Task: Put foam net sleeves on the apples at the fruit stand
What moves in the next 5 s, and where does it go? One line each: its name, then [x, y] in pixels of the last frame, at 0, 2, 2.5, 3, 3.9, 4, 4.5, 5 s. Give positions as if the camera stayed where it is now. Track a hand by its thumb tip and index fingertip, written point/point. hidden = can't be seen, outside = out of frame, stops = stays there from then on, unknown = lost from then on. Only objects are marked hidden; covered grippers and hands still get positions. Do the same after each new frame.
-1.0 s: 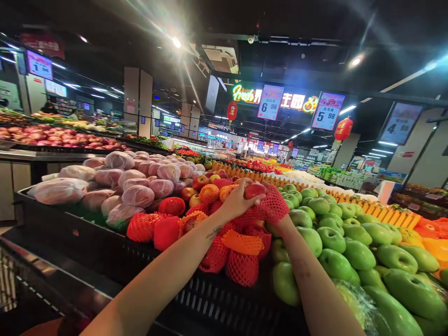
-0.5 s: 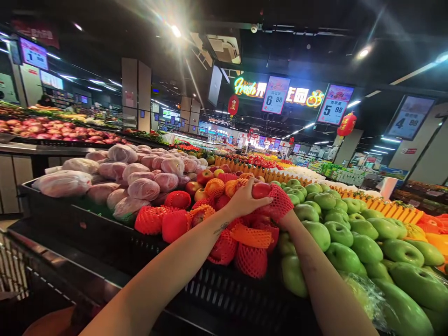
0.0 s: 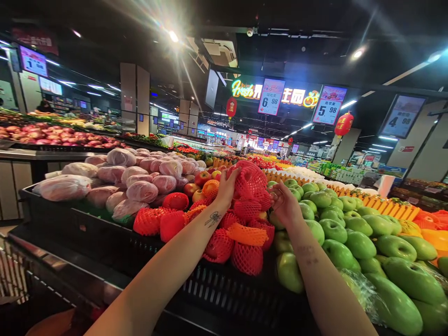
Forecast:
red apple: [248, 180] [262, 204] [264, 190] [269, 191] [233, 161] [206, 156] hidden hidden
red foam net sleeve: [251, 185] [263, 202] [266, 191] [269, 192] [234, 161] [208, 156] hidden hidden
orange foam net sleeve: [246, 234] [246, 234] [246, 234] [246, 234] [246, 234] [246, 234] [246, 234] [263, 196]
right hand: [277, 182]/[269, 185] [268, 188]/[266, 190] [270, 187]/[266, 186] unknown

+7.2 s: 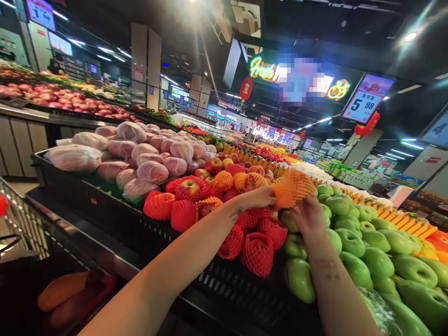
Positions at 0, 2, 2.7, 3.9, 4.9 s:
orange foam net sleeve: [293, 188] [286, 197] [284, 198] [277, 173] [279, 179]
red-yellow apple: hidden [238, 143] [266, 174] [271, 172] [276, 175]
left hand: [281, 205]/[279, 206] [230, 130]/[232, 135] [280, 171]/[270, 163] [261, 158]/[271, 165] [269, 163]/[277, 171]
right hand: [295, 197]/[294, 192] [280, 201]/[273, 195] [275, 195]/[272, 184] [317, 191]/[311, 189] [289, 191]/[287, 194]

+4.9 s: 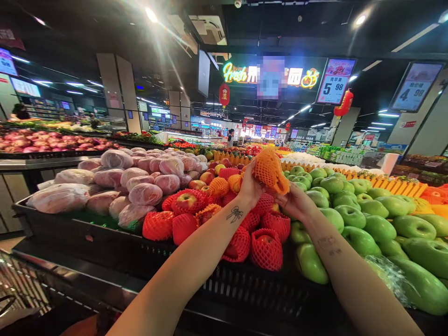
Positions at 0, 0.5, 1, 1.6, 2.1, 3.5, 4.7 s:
orange foam net sleeve: [270, 171] [290, 190] [285, 188] [278, 188] [273, 188] [294, 174] [280, 172]
red-yellow apple: [266, 168] [281, 184] [281, 184] [278, 187] [273, 187] [295, 175] [282, 172]
right hand: [282, 180]/[280, 183] [292, 172]/[286, 173] [304, 176]/[284, 172] [277, 193]/[278, 177] [268, 193]/[275, 179] [306, 171]/[295, 168] [282, 181]/[277, 175]

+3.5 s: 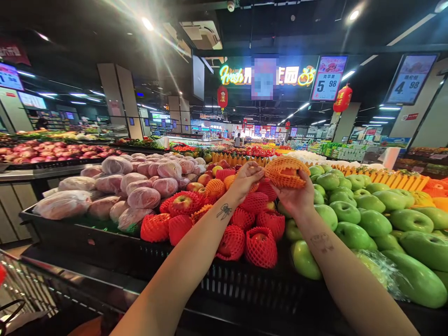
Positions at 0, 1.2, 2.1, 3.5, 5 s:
orange foam net sleeve: [286, 173] [272, 171] [268, 176] [267, 174] [216, 160]
red-yellow apple: [287, 174] [274, 171] [268, 176] [267, 174] [216, 160]
left hand: [266, 172]/[257, 166] [259, 165]/[250, 164] [273, 174]/[266, 170] [272, 170]/[271, 171] [218, 154]/[206, 159]
right hand: [297, 169]/[287, 166] [273, 179]/[269, 174] [283, 170]/[283, 167] [281, 172]/[283, 177] [260, 196]/[261, 198]

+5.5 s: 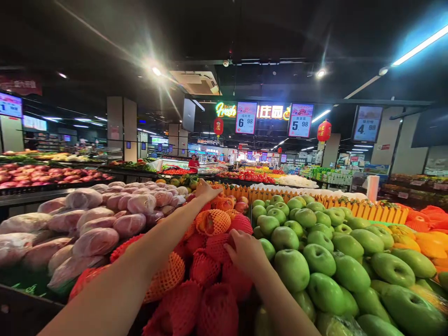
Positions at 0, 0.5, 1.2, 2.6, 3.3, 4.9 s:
orange foam net sleeve: [217, 189] [218, 189] [220, 187] [211, 202] stops
red-yellow apple: [217, 189] [218, 189] [220, 187] [211, 202] stops

